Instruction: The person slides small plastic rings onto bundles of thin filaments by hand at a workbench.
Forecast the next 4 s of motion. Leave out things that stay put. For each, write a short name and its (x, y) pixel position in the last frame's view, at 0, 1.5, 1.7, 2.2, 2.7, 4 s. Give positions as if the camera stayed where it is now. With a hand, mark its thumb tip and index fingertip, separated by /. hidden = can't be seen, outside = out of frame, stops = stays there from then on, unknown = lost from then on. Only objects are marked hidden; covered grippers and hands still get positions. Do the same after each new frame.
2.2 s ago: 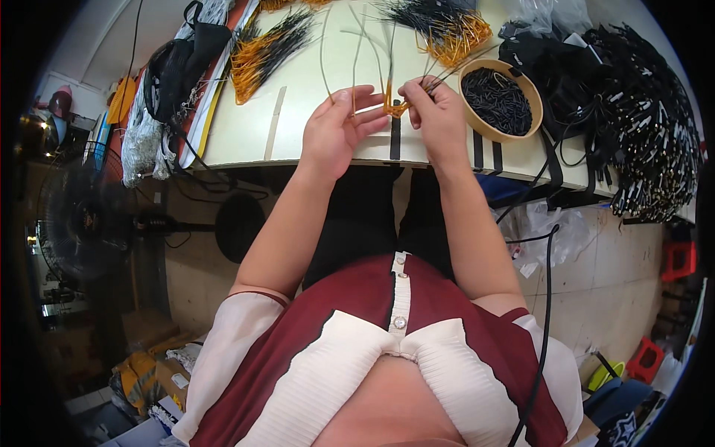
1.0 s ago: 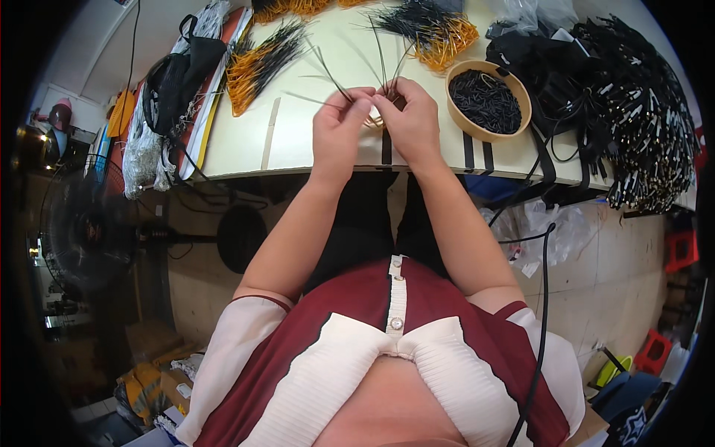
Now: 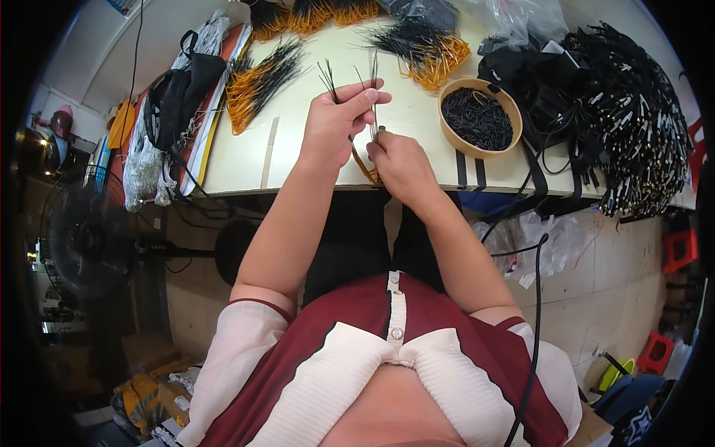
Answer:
bundle of black and orange filaments: (362, 134) (380, 162) (376, 164) (373, 167) (390, 157) (406, 136)
small black plastic ring: hidden (449, 107) (424, 119) (419, 124) (434, 128) (429, 122)
left hand: (373, 92)/(377, 85) (395, 144)/(401, 143) (392, 150)/(398, 148) (389, 153)/(395, 152) (408, 143)/(414, 140) (424, 125)/(425, 121)
right hand: (372, 145)/(380, 154) (461, 103)/(463, 101) (431, 110)/(429, 109) (428, 115)/(425, 112) (437, 123)/(439, 122) (435, 120)/(439, 122)

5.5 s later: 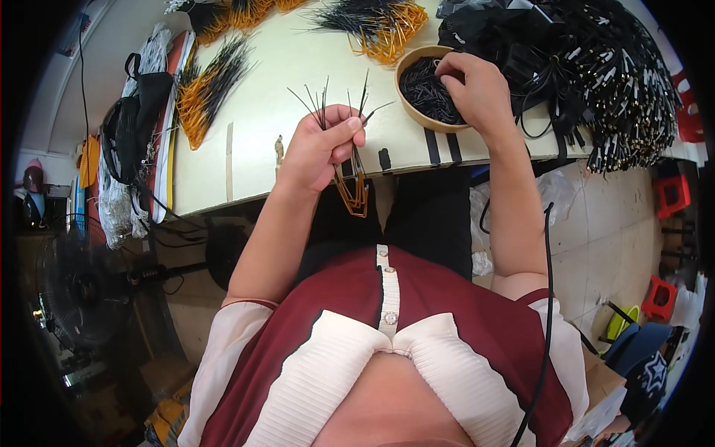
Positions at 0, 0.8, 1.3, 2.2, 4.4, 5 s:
bundle of black and orange filaments: (346, 145) (339, 149) (342, 143) (349, 134) (346, 128) (341, 128)
right hand: (451, 78)/(443, 67) (375, 87)/(375, 88) (380, 93)/(381, 93) (386, 99)/(394, 105) (407, 68)/(407, 64) (416, 82)/(423, 85)

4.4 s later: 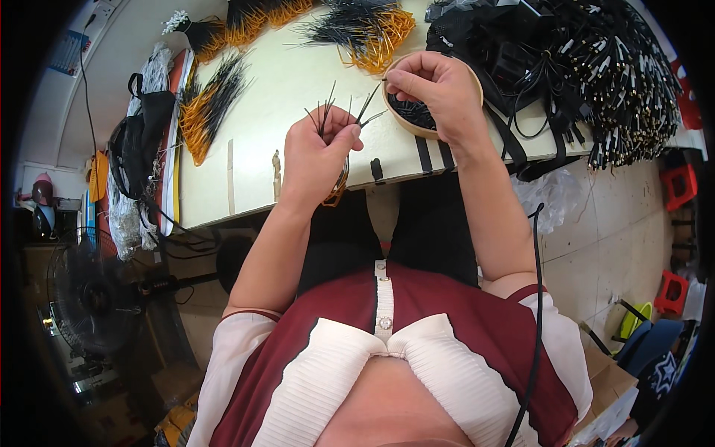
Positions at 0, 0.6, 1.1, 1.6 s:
small black plastic ring: hidden hidden (382, 100) (361, 116)
right hand: (391, 77)/(391, 74) (401, 91)/(409, 93) (386, 101)/(388, 99) (373, 106)/(384, 111)

